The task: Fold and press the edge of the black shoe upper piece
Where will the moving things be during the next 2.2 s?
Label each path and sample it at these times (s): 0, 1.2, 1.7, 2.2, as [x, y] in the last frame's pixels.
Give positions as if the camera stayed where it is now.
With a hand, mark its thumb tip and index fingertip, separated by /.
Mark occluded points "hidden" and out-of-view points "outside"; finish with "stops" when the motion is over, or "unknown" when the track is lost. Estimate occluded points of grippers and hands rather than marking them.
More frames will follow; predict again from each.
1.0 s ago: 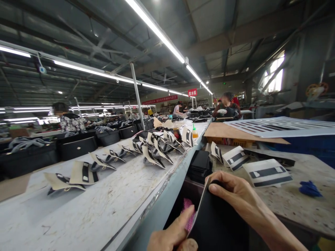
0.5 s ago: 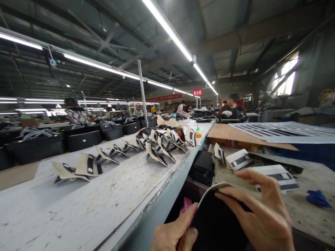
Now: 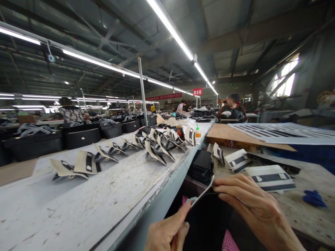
black and cream shoe upper piece: [208, 216] [228, 224] [231, 224] [226, 224]
right hand: [221, 195]/[215, 195] [218, 196]/[223, 201] [218, 200]/[225, 207] [214, 195]/[223, 204]

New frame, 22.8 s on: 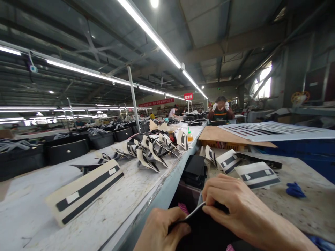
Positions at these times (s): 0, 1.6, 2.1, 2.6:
right hand: [205, 201]/[213, 212] [212, 196]/[216, 203] [209, 197]/[214, 207] [204, 191]/[209, 199]

